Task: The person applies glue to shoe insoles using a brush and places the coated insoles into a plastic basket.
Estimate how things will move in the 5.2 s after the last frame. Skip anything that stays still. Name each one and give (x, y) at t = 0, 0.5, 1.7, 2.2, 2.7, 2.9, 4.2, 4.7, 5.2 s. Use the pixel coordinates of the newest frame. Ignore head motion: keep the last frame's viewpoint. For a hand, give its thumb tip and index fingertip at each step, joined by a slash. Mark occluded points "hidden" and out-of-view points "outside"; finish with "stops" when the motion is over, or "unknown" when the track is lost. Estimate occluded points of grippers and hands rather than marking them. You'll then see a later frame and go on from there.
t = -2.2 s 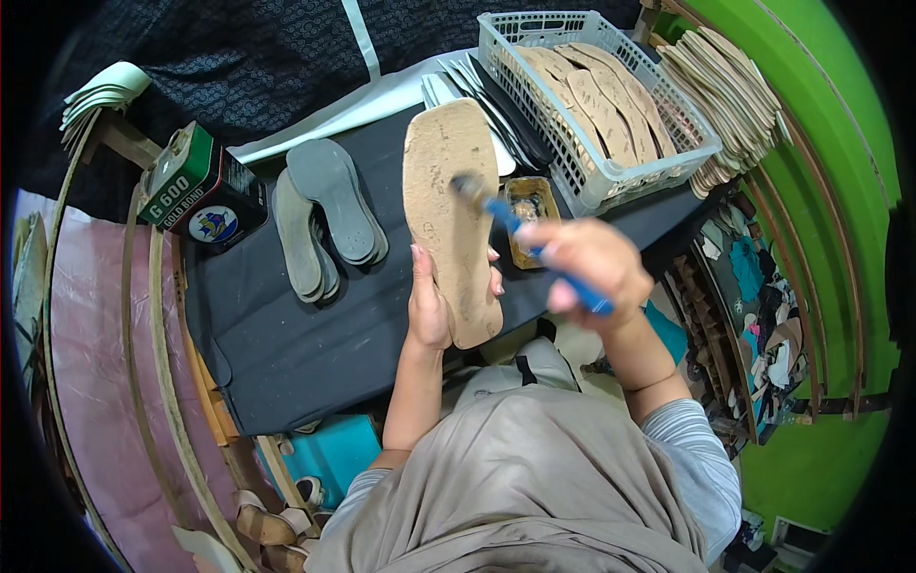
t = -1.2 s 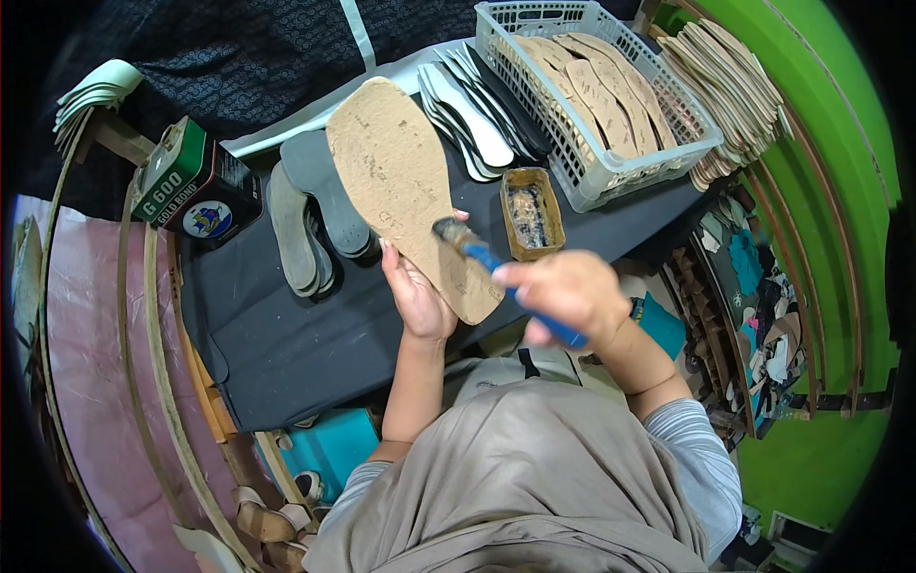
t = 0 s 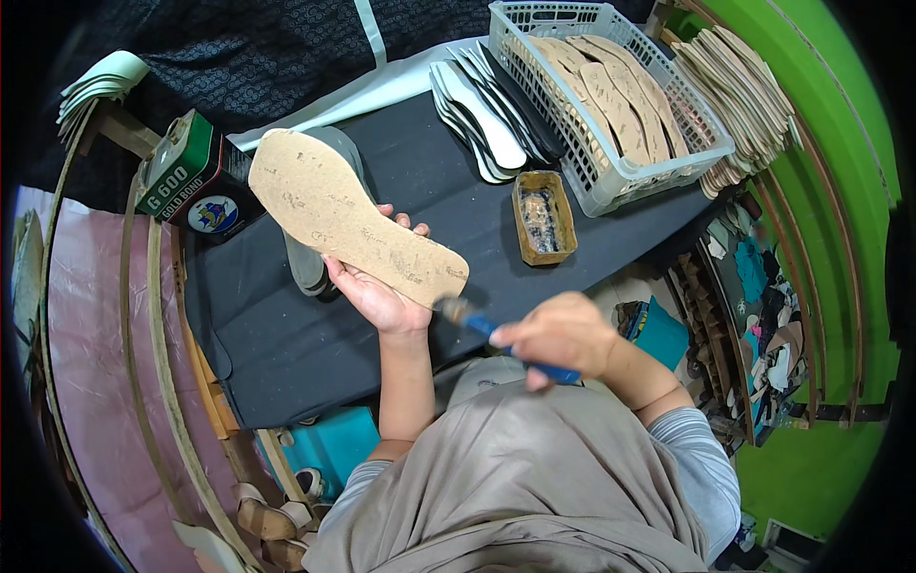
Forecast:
blue-handled glue brush: (501, 338) (553, 221) (549, 240) stops
tan insole: (352, 223) (368, 219) (597, 50) (581, 65) stops
white insole with heavy gray scuffs: (522, 106) (522, 106) (522, 106) (522, 106) (522, 106) (522, 106) (509, 101) (448, 87) (458, 173)
left hand: (327, 255)/(355, 209) (339, 247)/(371, 202) (519, 161)/(481, 124) (460, 260)/(449, 228) (470, 278)/(461, 248) (476, 249)/(472, 223) (508, 121)/(500, 126) (460, 164)/(452, 154) (466, 217)/(408, 193)
right hand: (514, 368)/(518, 333) (550, 230)/(557, 211) (617, 134)/(632, 66) (575, 82)/(589, 73) (564, 83)/(576, 69) (574, 64)/(585, 56) (659, 164)/(651, 143) (579, 207)/(569, 153) (499, 219)/(499, 207)

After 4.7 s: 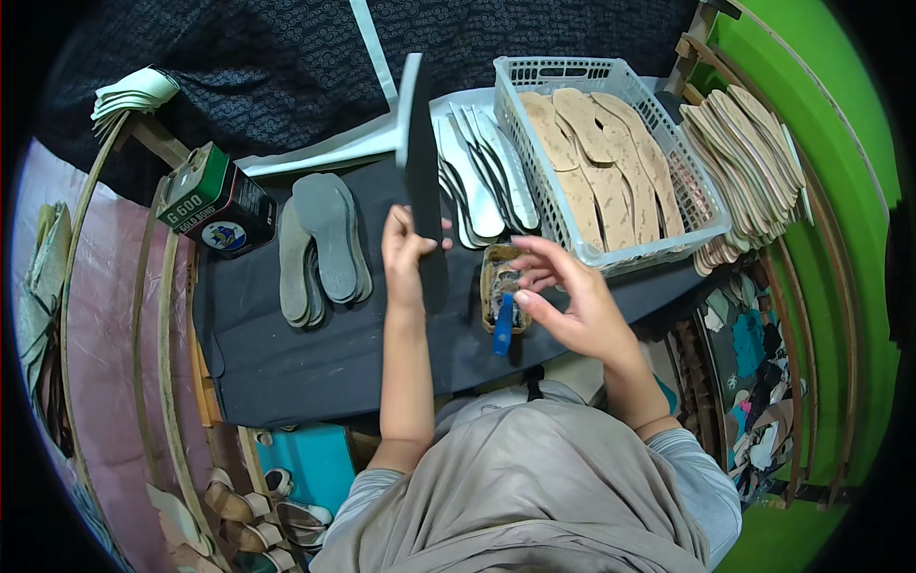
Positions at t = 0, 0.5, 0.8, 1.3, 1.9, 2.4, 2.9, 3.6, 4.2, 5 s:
blue-handled glue brush: (505, 315) (505, 315) (505, 315) (510, 306) (451, 288) (413, 247) (385, 345) (402, 310) (420, 317) (409, 396)
white insole with heavy gray scuffs: (418, 165) (409, 253) (379, 271) (369, 279) (392, 284) (395, 295) (391, 286) (377, 297) (357, 293) (310, 282)
left hand: (428, 236)/(422, 225) (421, 288)/(379, 256) (381, 288)/(380, 253) (335, 287)/(396, 268) (353, 296)/(423, 283) (358, 299)/(429, 294) (351, 292)/(417, 284) (338, 298)/(409, 289) (326, 293)/(394, 276) (276, 295)/(321, 252)
right hand: (520, 296)/(522, 241) (448, 295)/(454, 283) (475, 329)/(477, 280) (526, 321)/(514, 299) (471, 322)/(495, 289) (433, 276)/(421, 262) (416, 352)/(398, 344) (418, 342)/(409, 331) (435, 354)/(430, 337) (430, 410)/(415, 405)

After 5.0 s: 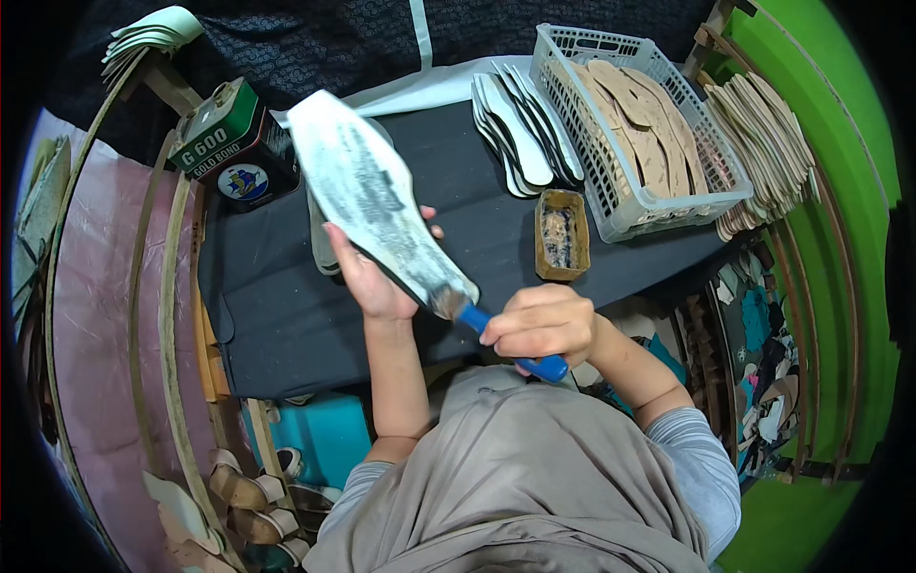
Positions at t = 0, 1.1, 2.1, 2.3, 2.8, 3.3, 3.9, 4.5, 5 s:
blue-handled glue brush: (494, 331) (602, 75) (575, 253) stops
white insole with heavy gray scuffs: (375, 205) (454, 212) (492, 177) (531, 152) (622, 86) (576, 91) (603, 94) stops
white insole with black backing: (550, 123) (550, 123) (550, 123) (550, 123) (550, 123) (550, 123) (550, 123) (542, 129) (447, 153)
left hand: (321, 229)/(378, 182) (389, 230)/(475, 214) (447, 181)/(499, 148) (486, 167)/(523, 129) (500, 197)/(482, 149) (511, 233)/(517, 202) (548, 146)/(533, 146) (550, 162)/(527, 150) (468, 223)/(455, 168)
right hand: (513, 348)/(502, 340) (613, 88)/(613, 68) (601, 253)/(604, 204) (584, 262)/(614, 156) (629, 119)/(645, 99) (573, 114)/(589, 105) (620, 108)/(621, 93) (656, 174)/(652, 149) (608, 297)/(579, 274)

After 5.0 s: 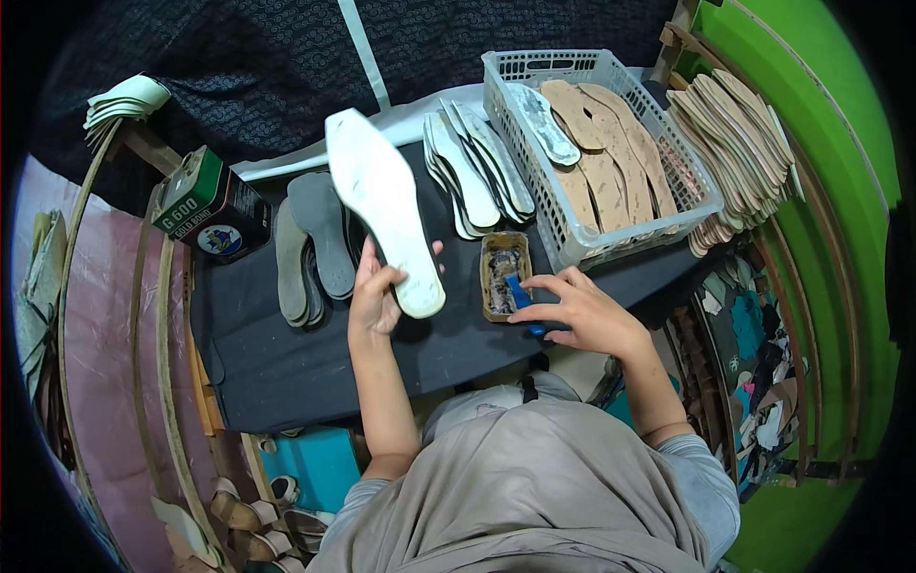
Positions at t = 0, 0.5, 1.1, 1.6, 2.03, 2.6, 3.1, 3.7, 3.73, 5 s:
blue-handled glue brush: (521, 298) (518, 289) (466, 228) (397, 202) (426, 200) (412, 217) (393, 175) (407, 360) (410, 371) (427, 380)
white insole with black backing: (385, 209) (380, 249) (401, 252) (402, 263) (403, 269) (383, 268) (393, 272) (339, 251) (336, 252) (354, 264)
left hand: (407, 276)/(396, 222) (397, 331)/(385, 250) (416, 336)/(412, 256) (410, 345)/(408, 263) (406, 354)/(410, 273) (389, 354)/(396, 272) (392, 365)/(408, 287) (310, 269)/(377, 239) (309, 270)/(376, 239) (324, 279)/(386, 244)
right hand: (558, 335)/(520, 317) (519, 299)/(524, 276) (475, 256)/(499, 227) (407, 249)/(386, 235) (428, 249)/(417, 229) (427, 257)/(414, 239) (405, 215)/(412, 191) (425, 385)/(413, 373) (428, 392)/(416, 381) (465, 397)/(439, 394)

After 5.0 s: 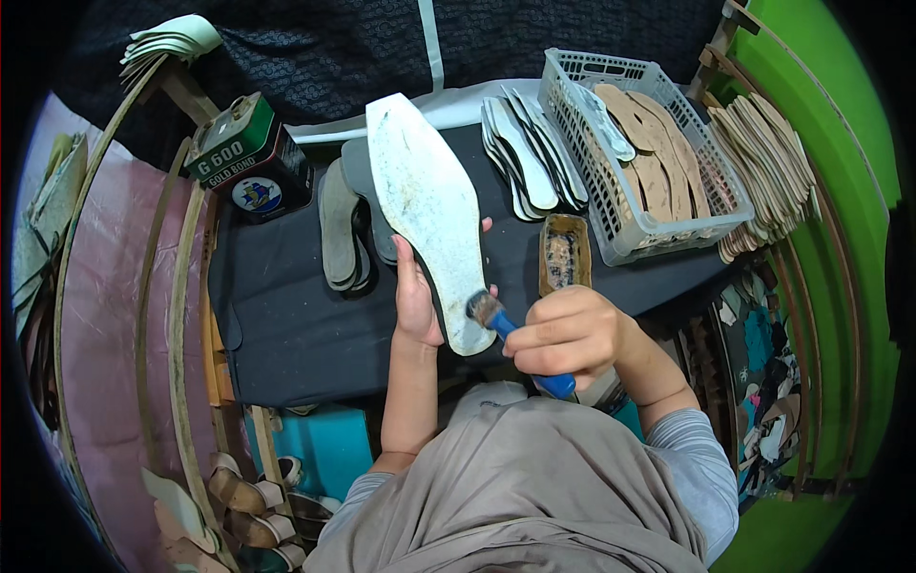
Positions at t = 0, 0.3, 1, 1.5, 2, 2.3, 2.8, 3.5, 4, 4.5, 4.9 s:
blue-handled glue brush: (515, 340) (561, 221) (573, 164) (493, 217) (492, 355) (585, 242) (575, 241) (604, 253) stops
white insole with black backing: (429, 221) (472, 235) (479, 233) (468, 234) (402, 217) (409, 214) (476, 197) (589, 116) (619, 116) (617, 121) (633, 123)
left hand: (390, 236)/(460, 207) (420, 256)/(497, 239) (420, 255)/(503, 242) (417, 257)/(488, 253) (365, 232)/(430, 204) (372, 225)/(434, 197) (451, 202)/(506, 181) (561, 170)/(544, 141) (548, 198)/(547, 181) (537, 168)/(537, 170) (552, 162)/(527, 157)
right hand: (549, 360)/(530, 354) (579, 265)/(575, 221) (575, 182)/(584, 161) (505, 252)/(492, 233) (522, 366)/(503, 363) (605, 259)/(590, 237) (610, 279)/(585, 257) (634, 201)/(666, 132) (622, 142)/(636, 141) (617, 135)/(632, 142) (644, 136)/(654, 136)

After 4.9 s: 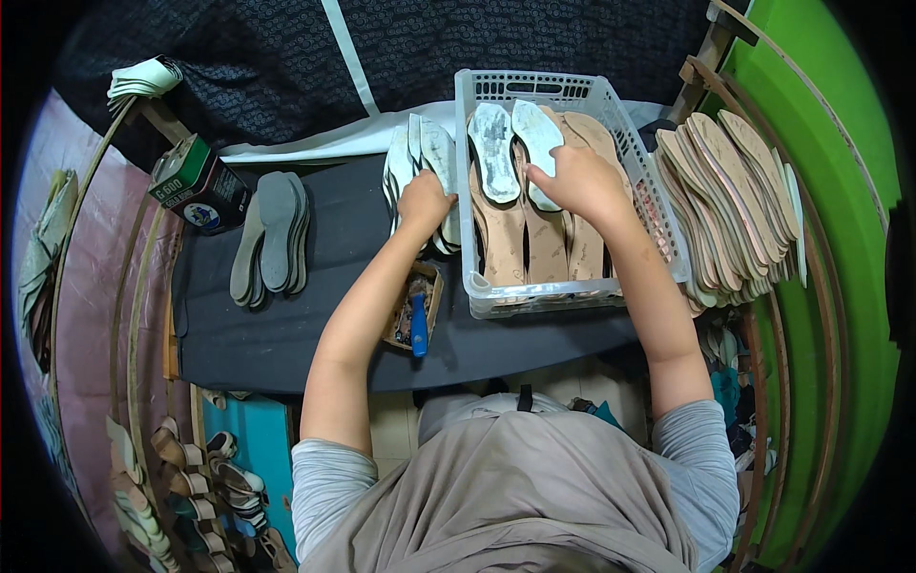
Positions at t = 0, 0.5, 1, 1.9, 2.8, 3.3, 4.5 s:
blue-handled glue brush: (418, 315) (418, 315) (413, 314) (281, 302) (239, 318) (277, 272) (273, 323)
white insole with light gray marks: (441, 175) (377, 163) (295, 263) (312, 264) (299, 272) (285, 271) (246, 253)
left hand: (455, 196)/(431, 191) (380, 192)/(381, 163) (307, 294)/(308, 248) (314, 320)/(331, 268) (295, 325)/(308, 275) (286, 329)/(315, 279) (224, 271)/(271, 235)
right hand: (531, 172)/(560, 169) (534, 225)/(526, 199) (432, 343)/(408, 329) (291, 342)/(297, 308) (254, 336)/(237, 324) (293, 299)/(264, 280) (285, 343)/(265, 323)

